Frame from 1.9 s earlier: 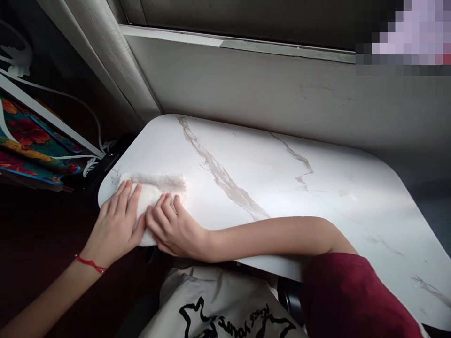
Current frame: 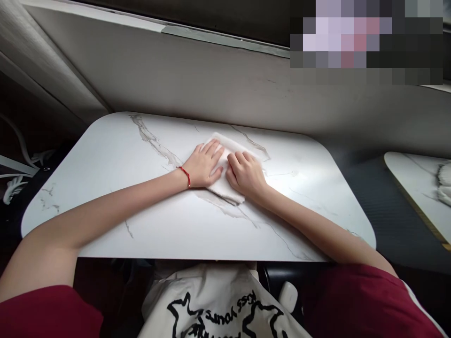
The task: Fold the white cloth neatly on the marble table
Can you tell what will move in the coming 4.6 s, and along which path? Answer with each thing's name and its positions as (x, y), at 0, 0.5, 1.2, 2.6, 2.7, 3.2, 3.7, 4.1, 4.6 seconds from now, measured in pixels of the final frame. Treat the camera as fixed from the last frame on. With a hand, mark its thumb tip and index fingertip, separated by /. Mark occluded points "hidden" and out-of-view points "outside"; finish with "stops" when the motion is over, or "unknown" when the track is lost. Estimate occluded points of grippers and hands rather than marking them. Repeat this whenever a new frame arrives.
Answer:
folded white cloth: (224, 167) (245, 194) (248, 145) (289, 208) (295, 210) (290, 150) (290, 154) (339, 230) (314, 166)
left hand: (222, 169)/(224, 150) (241, 192)/(243, 170) (243, 144)/(244, 130) (284, 206)/(286, 183) (292, 211)/(294, 187) (289, 151)/(289, 138) (288, 155)/(290, 141) (335, 232)/(334, 207) (314, 169)/(312, 152)
right hand: (229, 166)/(227, 166) (248, 190)/(248, 193) (248, 139)/(247, 141) (296, 205)/(293, 207) (303, 209)/(300, 212) (292, 148)/(289, 147) (294, 153)/(290, 153) (342, 231)/(339, 232) (324, 164)/(319, 164)

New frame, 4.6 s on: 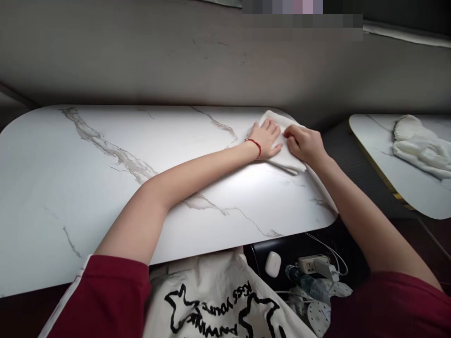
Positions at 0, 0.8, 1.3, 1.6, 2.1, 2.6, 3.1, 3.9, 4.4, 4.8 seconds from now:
folded white cloth: (280, 143) (238, 207) (197, 129) (193, 130) (200, 206) (166, 136) (140, 168) (98, 153) (130, 133) (59, 223)
left hand: (280, 146)/(278, 128) (228, 221)/(231, 189) (187, 140)/(188, 120) (183, 145)/(182, 126) (202, 202)/(181, 195) (164, 134)/(157, 126) (139, 164)/(130, 155) (99, 148)/(81, 144) (130, 130)/(117, 124) (53, 208)/(34, 211)
right hand: (289, 138)/(285, 140) (245, 202)/(242, 207) (201, 123)/(199, 123) (198, 126)/(195, 125) (198, 191)/(203, 195) (165, 125)/(165, 127) (143, 154)/(141, 152) (96, 141)/(97, 138) (133, 123)/(133, 120) (46, 208)/(55, 195)

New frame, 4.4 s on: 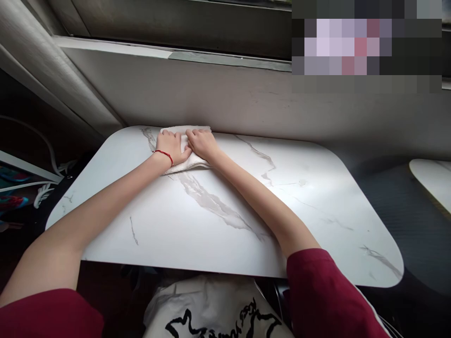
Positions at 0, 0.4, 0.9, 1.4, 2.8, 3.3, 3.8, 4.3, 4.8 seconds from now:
folded white cloth: (185, 148) (128, 210) (139, 154) (201, 180) (249, 149) (250, 149) (251, 149) (263, 172) (285, 231)
left hand: (187, 147)/(177, 141) (129, 198)/(115, 197) (143, 151)/(130, 144) (200, 176)/(190, 171) (249, 143)/(241, 138) (249, 143)/(243, 138) (252, 143)/(245, 137) (266, 167)/(259, 157) (300, 244)/(289, 232)
right hand: (189, 141)/(188, 138) (125, 197)/(129, 188) (143, 147)/(145, 142) (205, 175)/(205, 172) (258, 143)/(253, 145) (261, 142)/(255, 145) (261, 141)/(255, 144) (276, 169)/(270, 169) (303, 229)/(296, 229)

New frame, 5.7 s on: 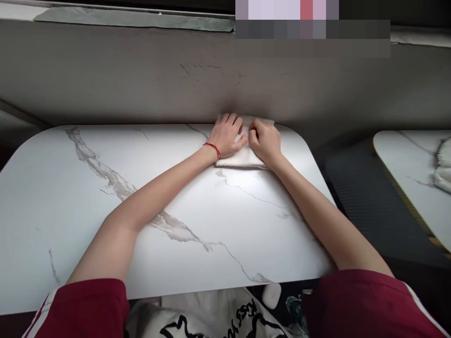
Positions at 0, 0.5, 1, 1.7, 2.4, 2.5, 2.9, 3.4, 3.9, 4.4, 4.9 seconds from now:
folded white cloth: (244, 143) (243, 144) (243, 145) (291, 212) (280, 163) (270, 150) (265, 146) (262, 223) (216, 196) (170, 154) (164, 192)
left hand: (244, 135)/(241, 133) (241, 136)/(237, 134) (241, 138)/(237, 135) (293, 213)/(290, 199) (285, 169)/(282, 153) (273, 158)/(272, 142) (267, 153)/(265, 139) (255, 252)/(262, 218) (190, 219)/(204, 198) (154, 175)/(160, 158) (145, 179)/(144, 187)
right hand: (252, 131)/(247, 133) (251, 132)/(247, 135) (250, 132)/(250, 136) (304, 212)/(297, 210) (285, 169)/(286, 151) (276, 156)/(275, 139) (272, 152)/(271, 136) (262, 245)/(271, 220) (211, 199)/(218, 173) (167, 158)/(168, 137) (165, 200)/(173, 180)

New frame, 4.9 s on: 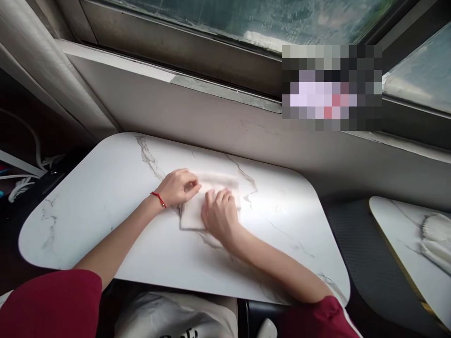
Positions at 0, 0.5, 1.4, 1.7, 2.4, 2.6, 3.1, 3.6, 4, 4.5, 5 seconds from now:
folded white cloth: (207, 200) (190, 222) (147, 156) (145, 159) (88, 218) (90, 196) (131, 151) (157, 193) (170, 221) (203, 167) (201, 198)
left hand: (200, 186)/(194, 192) (198, 188)/(193, 195) (150, 153)/(148, 147) (145, 155)/(146, 152) (92, 215)/(89, 206) (97, 194)/(88, 183) (136, 150)/(132, 144) (172, 205)/(160, 184) (195, 229)/(176, 207) (207, 177)/(202, 164) (200, 185)/(195, 189)
right hand: (206, 207)/(213, 192) (175, 234)/(190, 209) (144, 170)/(145, 151) (138, 175)/(143, 156) (85, 256)/(80, 222) (89, 228)/(81, 193) (128, 171)/(126, 146) (160, 217)/(151, 193) (179, 248)/(164, 222) (203, 182)/(197, 167) (197, 209)/(193, 197)

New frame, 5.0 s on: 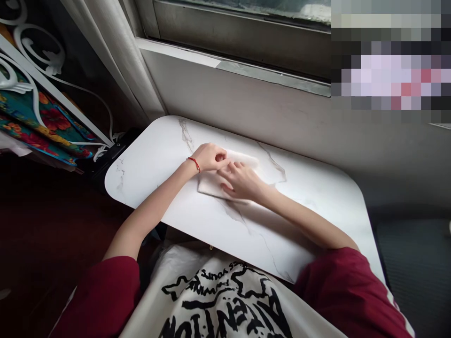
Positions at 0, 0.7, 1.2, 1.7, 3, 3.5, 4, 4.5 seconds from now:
folded white cloth: (228, 175) (250, 187) (246, 150) (247, 192) (305, 191) (335, 260) (345, 191) (352, 212)
left hand: (229, 162)/(224, 166) (239, 178)/(242, 177) (231, 166)/(237, 155) (236, 180)/(238, 182) (292, 197)/(291, 189) (333, 266)/(339, 252) (342, 191)/(344, 181) (347, 227)/(350, 202)
right hand: (224, 184)/(221, 173) (236, 189)/(241, 181) (244, 160)/(240, 148) (241, 195)/(245, 189) (300, 203)/(298, 185) (339, 277)/(333, 244) (349, 204)/(338, 182) (357, 229)/(345, 204)

